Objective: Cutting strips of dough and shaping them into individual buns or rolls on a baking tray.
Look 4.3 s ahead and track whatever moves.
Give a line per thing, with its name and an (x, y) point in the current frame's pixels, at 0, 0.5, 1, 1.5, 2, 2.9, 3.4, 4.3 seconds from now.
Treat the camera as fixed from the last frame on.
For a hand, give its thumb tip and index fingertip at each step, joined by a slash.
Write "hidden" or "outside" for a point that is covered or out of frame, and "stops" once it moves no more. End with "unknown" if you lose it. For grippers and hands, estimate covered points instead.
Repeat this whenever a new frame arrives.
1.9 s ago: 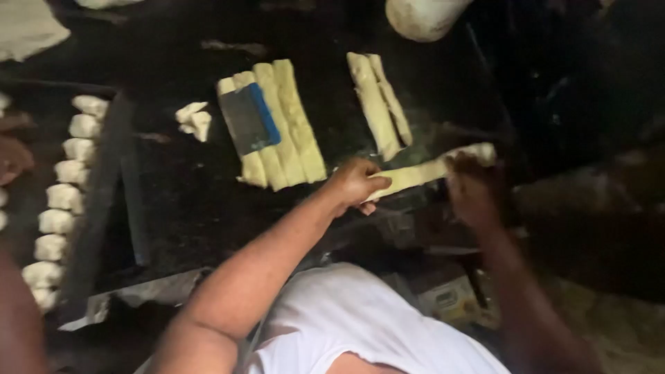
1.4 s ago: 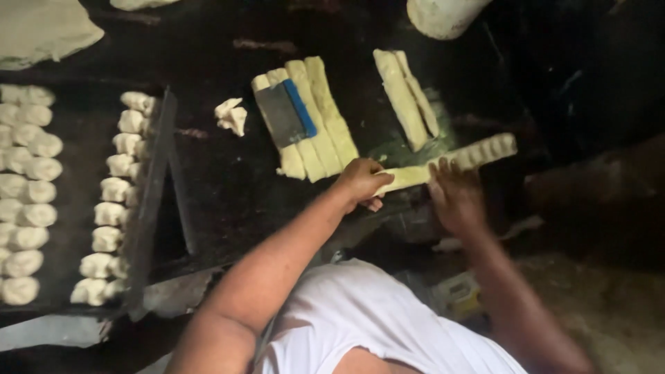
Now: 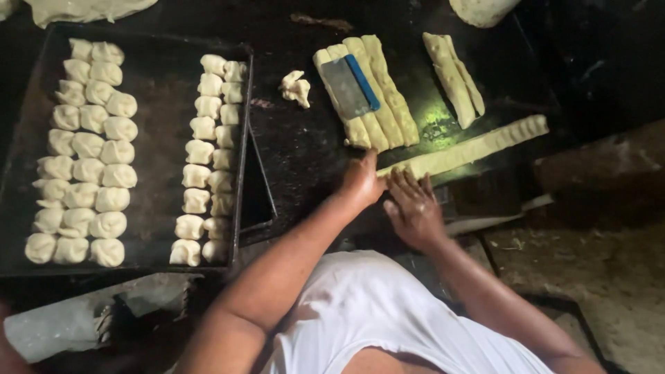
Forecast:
metal dough scraper with blue handle: (349, 86) (349, 86) (336, 74) (370, 178) (399, 177) (501, 137) (556, 108) (471, 96)
long flattened dough strip: (462, 152) (447, 151) (447, 151) (447, 151) (447, 151) hidden hidden hidden
left hand: (390, 178)/(374, 150) (348, 171)/(345, 166) (359, 182)/(350, 164) (347, 177)/(345, 164) (348, 175)/(337, 173) (342, 172)/(335, 172) (338, 164)/(331, 162) (339, 171)/(334, 166)
right hand: (392, 195)/(390, 178) (359, 209)/(359, 175) (337, 71)/(353, 40) (393, 174)/(397, 154) (412, 157)/(419, 149) (492, 133)/(498, 126) (538, 108)/(543, 101) (469, 85)/(488, 70)

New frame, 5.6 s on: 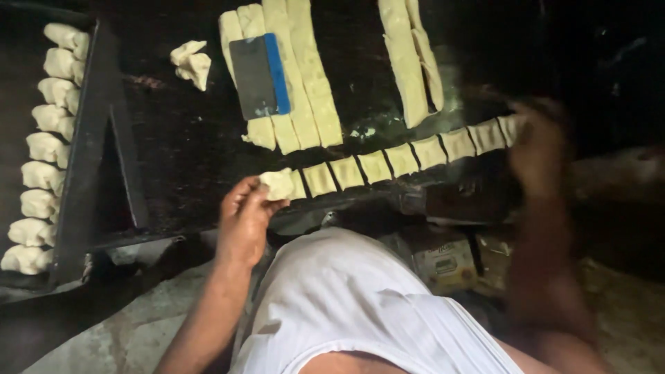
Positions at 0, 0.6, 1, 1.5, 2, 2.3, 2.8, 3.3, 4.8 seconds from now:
ragged lump of scrap dough: (191, 64) (191, 64) (173, 69) (188, 114) (136, 142) stops
small square dough piece: (276, 184) (228, 190) (184, 200) (204, 145) (223, 198) (208, 199) (189, 209) (152, 231) (167, 249)
left hand: (266, 185)/(269, 183) (238, 192)/(229, 183) (207, 195)/(197, 185) (222, 139)/(221, 133) (259, 191)/(259, 177) (230, 174)/(243, 166) (235, 196)/(226, 199) (208, 206)/(213, 181) (232, 210)/(241, 206)
right hand: (522, 130)/(513, 114) (407, 95)/(404, 88) (197, 72)/(185, 68) (252, 246)/(251, 239) (247, 171)/(240, 156) (256, 210)/(242, 181) (233, 180)/(217, 160) (231, 200)/(203, 207) (218, 200)/(211, 196)

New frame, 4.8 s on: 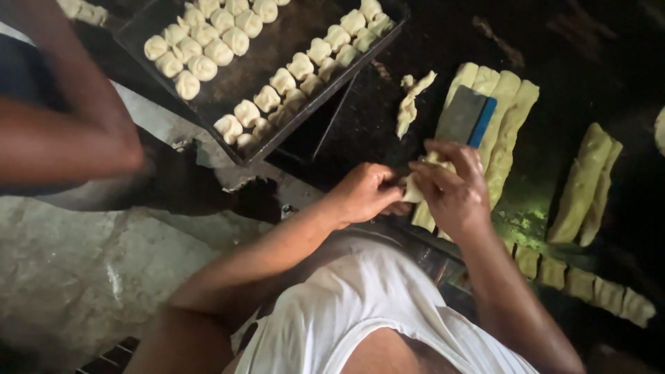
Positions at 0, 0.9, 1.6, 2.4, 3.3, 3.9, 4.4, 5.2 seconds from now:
ragged lump of scrap dough: (409, 103) (409, 103) (409, 103) (409, 103) (390, 89) (388, 114) stops
small square dough piece: (414, 188) (399, 180) (191, 113) stops
small square dough piece: hidden hidden hidden (422, 216) (401, 107) (413, 145) (415, 160) (399, 191)
left hand: (401, 193)/(405, 195) (229, 153)/(215, 124) (235, 172)/(223, 151) (388, 209)/(386, 189) (408, 109)/(403, 102) (416, 156)/(422, 150) (416, 149)/(428, 152) (386, 193)/(368, 189)
right hand: (411, 180)/(415, 174) (419, 176)/(417, 162) (261, 124)/(246, 105) (432, 223)/(433, 218) (383, 142)/(384, 130) (422, 145)/(430, 138) (406, 180)/(421, 157) (423, 191)/(425, 185)

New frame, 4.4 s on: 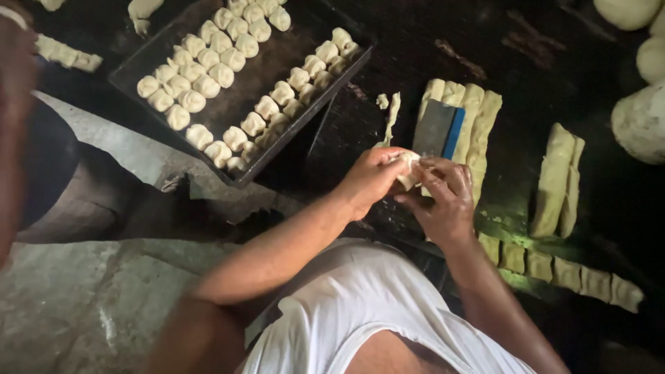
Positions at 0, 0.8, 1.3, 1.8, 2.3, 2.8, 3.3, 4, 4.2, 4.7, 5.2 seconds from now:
small square dough piece: (408, 169) (396, 200) (369, 188) (368, 186) (306, 166) (277, 153) (253, 142) (229, 129) stops
small square dough piece: (422, 239) (422, 239) (422, 239) (422, 239) (422, 239) (422, 239) (422, 239) (422, 226) (371, 145) (381, 134) (394, 177)
left hand: (408, 160)/(419, 161) (384, 203)/(366, 201) (362, 197)/(355, 170) (371, 181)/(380, 179) (294, 173)/(287, 142) (233, 154)/(234, 129) (239, 136)/(259, 139) (403, 239)/(402, 214) (371, 158)/(369, 150) (378, 143)/(379, 135) (408, 193)/(401, 187)
right hand: (402, 189)/(414, 166) (419, 198)/(419, 192) (382, 184)/(379, 175) (382, 200)/(377, 191) (320, 159)/(317, 145) (273, 121)/(270, 118) (485, 182)/(484, 181) (433, 236)/(439, 231) (384, 185)/(397, 156) (380, 218)/(370, 215) (403, 173)/(406, 163)

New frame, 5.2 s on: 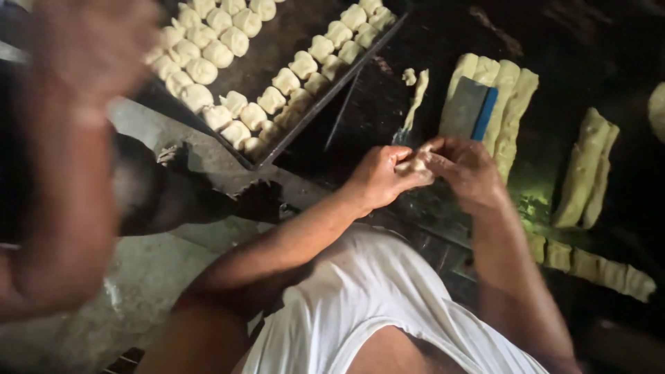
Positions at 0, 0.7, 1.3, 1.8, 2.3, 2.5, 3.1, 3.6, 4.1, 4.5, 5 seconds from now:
ragged lump of scrap dough: (417, 100) (417, 100) (417, 100) (417, 100) (417, 100) (417, 100) (417, 100) (417, 100) (407, 153) (401, 192) hidden
small square dough piece: (418, 164) (421, 172) (388, 162) (309, 142) (264, 112) (262, 107) (258, 95) stops
small square dough piece: hidden hidden hidden hidden hidden hidden (506, 238) (404, 156) (402, 121) (406, 122) (441, 145)
left hand: (429, 180)/(423, 172) (423, 181)/(421, 179) (395, 176)/(395, 157) (319, 155)/(298, 109) (256, 99)/(261, 98) (277, 110)/(279, 124) (416, 180)/(430, 164) (407, 164)/(410, 153) (401, 137)/(393, 116) (410, 120)/(416, 111) (436, 155)/(447, 151)
right hand: (425, 158)/(427, 146) (430, 162)/(431, 150) (408, 185)/(411, 175) (330, 139)/(331, 124) (298, 84)/(291, 79) (404, 77)/(401, 77) (508, 237)/(514, 227) (441, 142)/(441, 125) (405, 163)/(404, 147) (416, 199)/(407, 189) (446, 152)/(454, 144)

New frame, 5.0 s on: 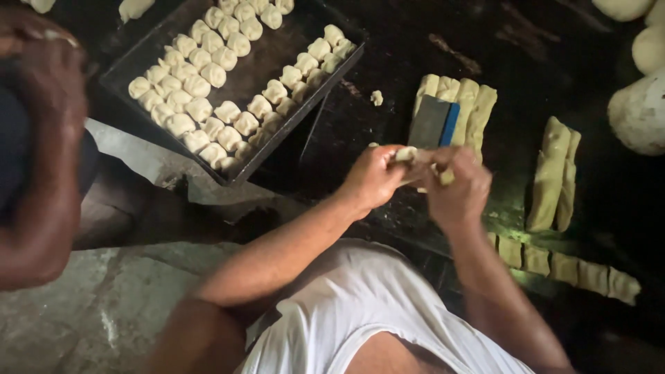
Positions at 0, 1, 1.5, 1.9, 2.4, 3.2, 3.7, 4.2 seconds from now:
small square dough piece: (408, 156) (374, 169) (314, 159) hidden hidden (227, 100) stops
small square dough piece: hidden hidden hidden hidden hidden (335, 178) (323, 173) (369, 177)
left hand: (406, 166)/(417, 162) (376, 178)/(380, 162) (317, 168)/(284, 113) (277, 178)/(271, 155) (377, 197)/(391, 175) (339, 182)/(343, 168) (324, 177)/(332, 168) (373, 190)/(368, 186)
right hand: (416, 163)/(423, 154) (380, 202)/(387, 180) (321, 154)/(316, 139) (295, 106)/(299, 113) (537, 214)/(535, 212) (375, 165)/(374, 150) (379, 121)/(369, 120) (374, 174)/(376, 166)

